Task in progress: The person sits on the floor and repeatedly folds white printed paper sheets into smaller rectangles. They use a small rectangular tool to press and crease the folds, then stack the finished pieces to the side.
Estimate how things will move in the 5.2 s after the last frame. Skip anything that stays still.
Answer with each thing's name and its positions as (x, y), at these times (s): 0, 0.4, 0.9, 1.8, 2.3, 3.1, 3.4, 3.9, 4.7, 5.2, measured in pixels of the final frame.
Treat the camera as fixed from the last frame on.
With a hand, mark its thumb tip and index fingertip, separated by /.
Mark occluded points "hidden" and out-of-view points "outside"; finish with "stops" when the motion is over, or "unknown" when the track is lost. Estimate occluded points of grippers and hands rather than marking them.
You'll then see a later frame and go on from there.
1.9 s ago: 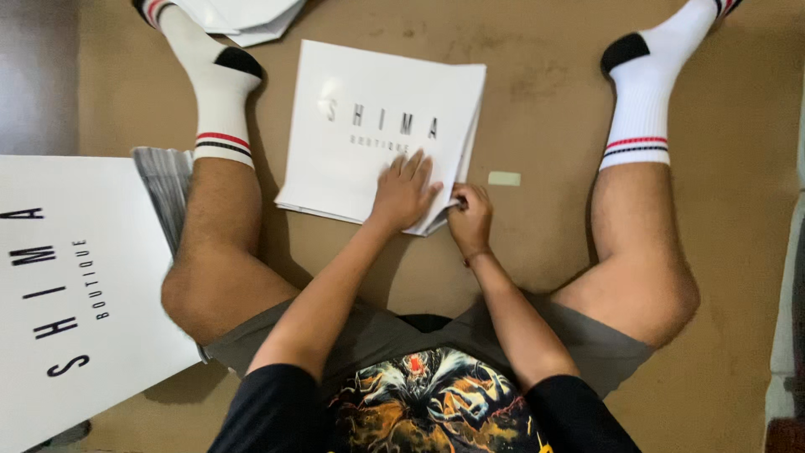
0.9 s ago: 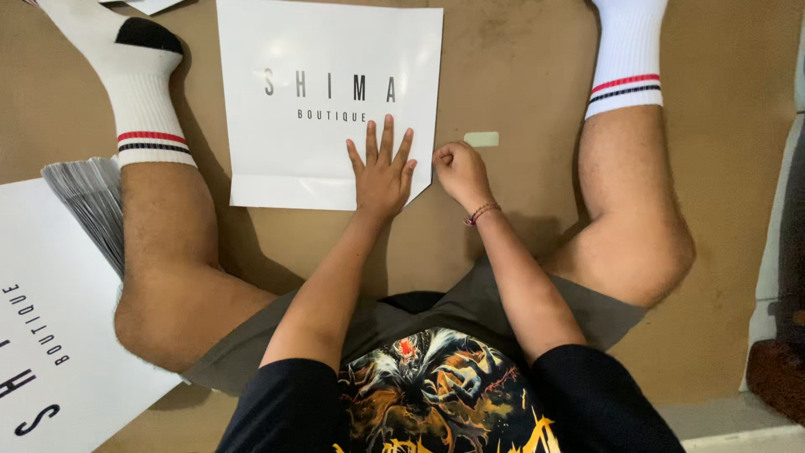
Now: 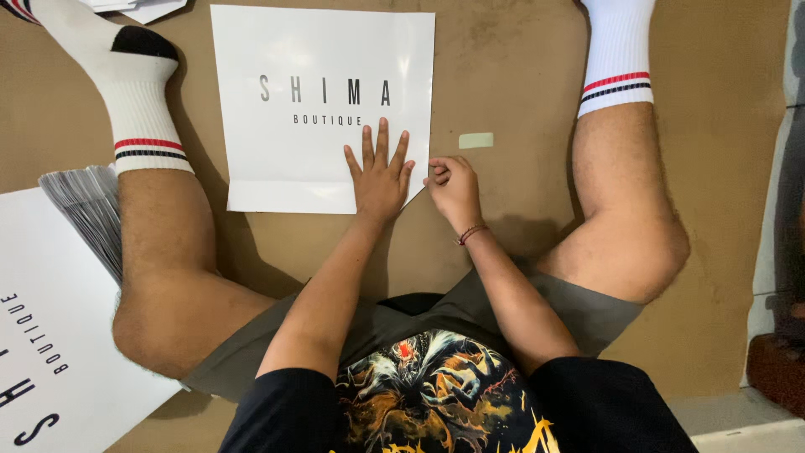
white SHIMA Boutique paper bag: (324, 111) (323, 106) (323, 108) (351, 93) (336, 95) (336, 100) (330, 96) (329, 96) (328, 127) (336, 133)
small pale green rectangular creasing tool: (475, 141) (467, 141) (420, 191) (426, 210) (430, 222) (430, 222) (430, 222) (429, 169) hidden hidden
left hand: (413, 162)/(407, 133) (425, 174)/(406, 129) (410, 156)/(405, 129) (397, 193)/(402, 181) (408, 207)/(367, 134) (407, 187)/(364, 131) (407, 178)/(361, 127) (412, 177)/(361, 126) (401, 226)/(395, 216) (361, 245)/(356, 197)
right hand: (427, 181)/(433, 163) (468, 145)/(469, 135) (429, 204)/(427, 201) (384, 178)/(425, 141) (434, 196)/(431, 192) (413, 187)/(424, 175) (448, 221)/(434, 212) (430, 175)/(439, 173) (428, 161)/(433, 172) (408, 300)/(421, 212)

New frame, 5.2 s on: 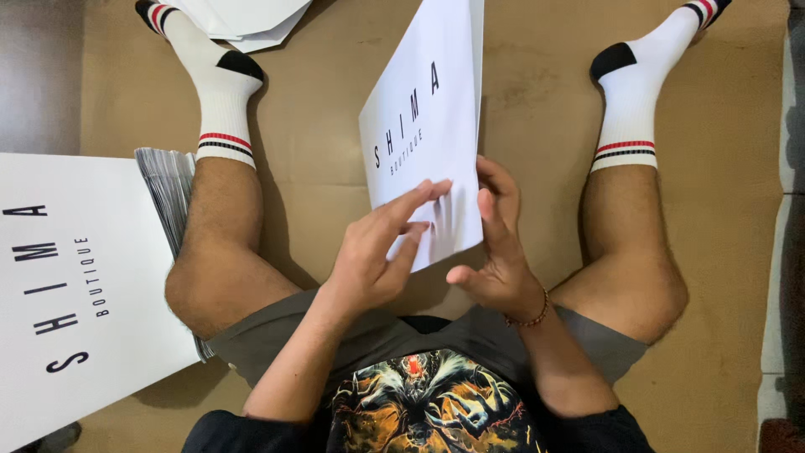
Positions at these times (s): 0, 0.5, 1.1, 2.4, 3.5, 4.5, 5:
white SHIMA Boutique paper bag: (425, 132) (424, 122) (421, 130) (407, 137) (400, 144) (379, 145) (378, 143)
left hand: (420, 229)/(428, 184) (415, 241)/(416, 195) (405, 243)/(410, 232) (400, 231)/(396, 196) (401, 191)/(355, 171) (442, 200)/(443, 176) (446, 200)/(441, 174)
right hand: (454, 277)/(483, 195) (433, 261)/(491, 194) (447, 231)/(476, 226) (460, 216)/(456, 188) (475, 197)/(483, 202) (459, 203)/(458, 203) (473, 207)/(469, 205)

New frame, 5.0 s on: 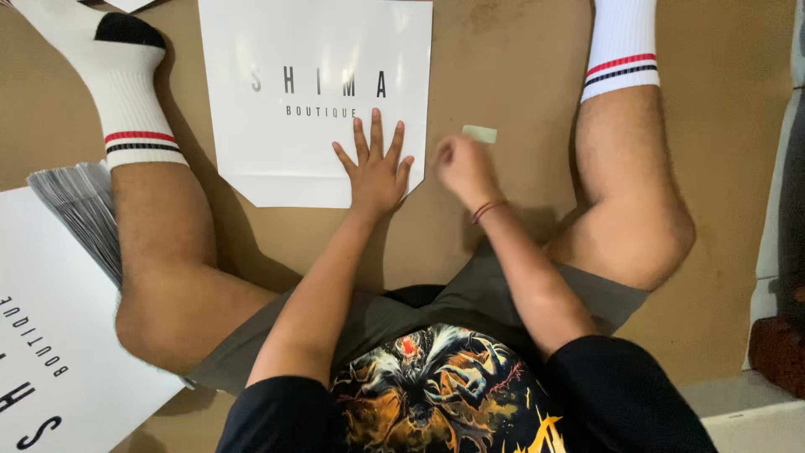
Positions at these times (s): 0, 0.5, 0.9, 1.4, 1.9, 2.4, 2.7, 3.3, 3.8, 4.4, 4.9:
white SHIMA Boutique paper bag: (320, 101) (320, 99) (319, 111) (324, 108) (380, 93) (382, 85) (375, 88) (368, 106) (366, 105) (380, 109) (387, 123)
small pale green rectangular creasing tool: (479, 133) (422, 116) (399, 208) (422, 205) (448, 202) (448, 202) (448, 202) (456, 113) (463, 34) (371, 231) (526, 106)
left hand: (411, 155)/(402, 125) (428, 174)/(403, 125) (405, 158)/(400, 123) (257, 172)/(249, 157) (306, 144)/(278, 132) (350, 123)/(310, 97) (349, 130)/(333, 101) (356, 142)/(330, 140) (348, 150)/(338, 160) (356, 144)/(345, 155) (352, 150)/(315, 110)
right hand: (443, 158)/(438, 156) (426, 118)/(420, 114) (420, 217)/(398, 207) (430, 178)/(404, 160) (480, 117)/(498, 92) (438, 112)/(477, 82) (426, 122)/(461, 89) (450, 180)/(446, 177) (472, 50)/(465, 39) (386, 243)/(378, 241) (533, 109)/(532, 92)

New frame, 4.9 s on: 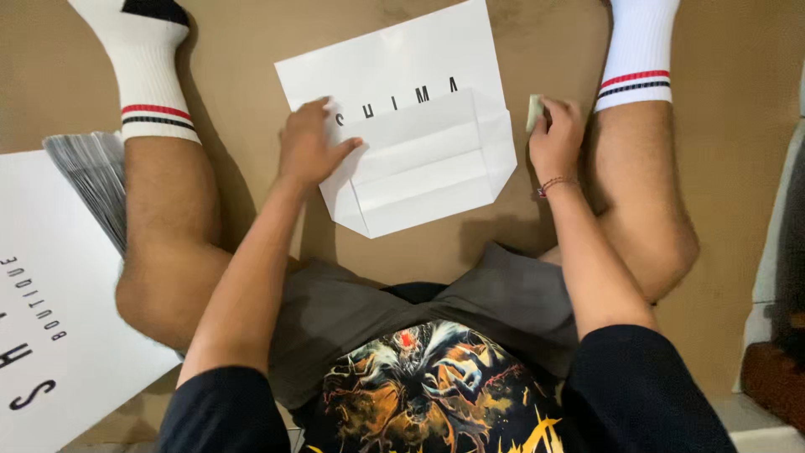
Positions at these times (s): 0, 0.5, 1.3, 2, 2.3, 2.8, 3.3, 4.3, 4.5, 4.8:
white SHIMA Boutique paper bag: (398, 118) (387, 96) (385, 88) (391, 88) (388, 77) (382, 104) outside outside stops
white SHIMA Boutique paper bag: (57, 296) (57, 296) (57, 296) (57, 296) (57, 296) (57, 296) (57, 296) outside (284, 56) (361, 117)
left hand: (361, 142)/(327, 99) (290, 151)/(308, 144) (330, 178)/(314, 178) (359, 166)/(336, 134) (349, 160)/(325, 133) (312, 138)/(275, 108) outside outside (74, 152)/(60, 158) (289, 85)/(241, 42)
right hand: (542, 115)/(542, 98) (485, 117)/(477, 121) (465, 147)/(474, 142) (423, 168)/(446, 122) (463, 150)/(477, 113) (471, 146)/(471, 91) (482, 154)/(474, 120) (358, 157)/(359, 111) (389, 81)/(431, 15) (468, 104)/(470, 81)

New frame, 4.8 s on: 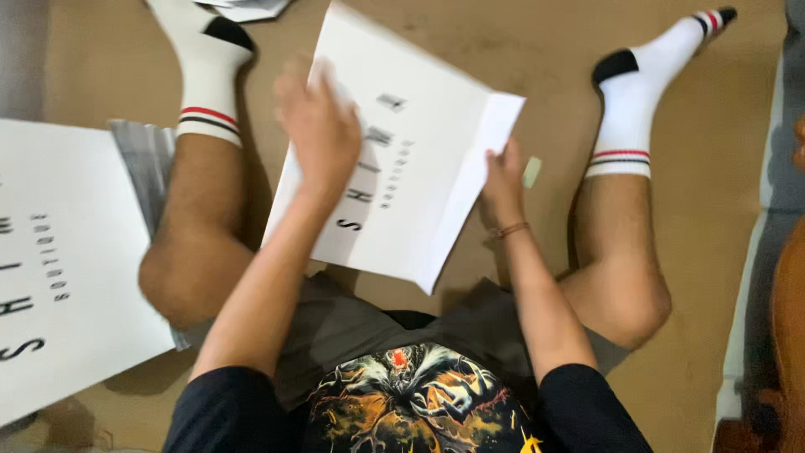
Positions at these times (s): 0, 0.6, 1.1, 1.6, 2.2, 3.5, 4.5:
white SHIMA Boutique paper bag: (390, 154) (360, 209) (362, 215) (361, 208) (355, 199) (431, 114) (408, 144)
small pale green rectangular creasing tool: (531, 172) (531, 172) (531, 172) (542, 177) (464, 167) hidden (506, 191)
left hand: (350, 107)/(322, 67) (439, 176)/(453, 149) (441, 168)/(460, 151) (449, 168)/(462, 152) (452, 175)/(446, 131) (447, 208)/(485, 160) (405, 258)/(422, 236)
right hand: (491, 152)/(494, 135) (467, 162)/(473, 154) (470, 182)/(456, 167) (536, 180)/(554, 168) (468, 165)/(462, 169) (490, 215)/(527, 167) (483, 252)/(460, 231)

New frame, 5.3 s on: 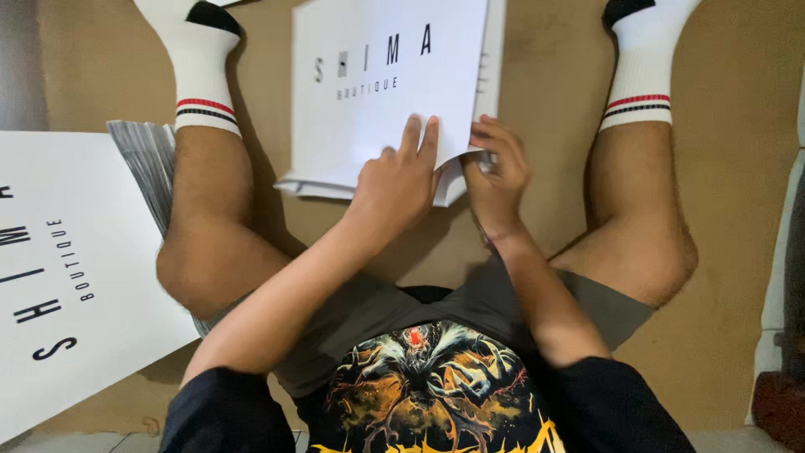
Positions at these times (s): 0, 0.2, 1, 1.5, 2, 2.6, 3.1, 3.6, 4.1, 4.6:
white SHIMA Boutique paper bag: (390, 91) (365, 107) (360, 107) (361, 107) (360, 105) (354, 101) (383, 99) (376, 116) stops
small pale green rectangular creasing tool: (498, 154) (498, 154) (498, 154) (498, 154) (492, 153) (411, 196) (460, 204) (460, 204) (460, 204) hidden
left hand: (439, 168)/(431, 121) (438, 159)/(417, 156) (435, 159)/(433, 133) (434, 160)/(432, 134) (449, 173)/(428, 132) (425, 151)/(423, 126) (371, 178)/(355, 185) (432, 191)/(403, 136) (441, 201)/(403, 134) (439, 192)/(401, 132)
right hand: (463, 142)/(469, 142) (446, 172)/(445, 174) (447, 178)/(454, 165) (462, 163)/(454, 163) (486, 168)/(488, 163) (428, 229)/(408, 209) (412, 198)/(417, 188) (453, 189)/(446, 188) (445, 194)/(445, 186) (434, 181)/(443, 176)

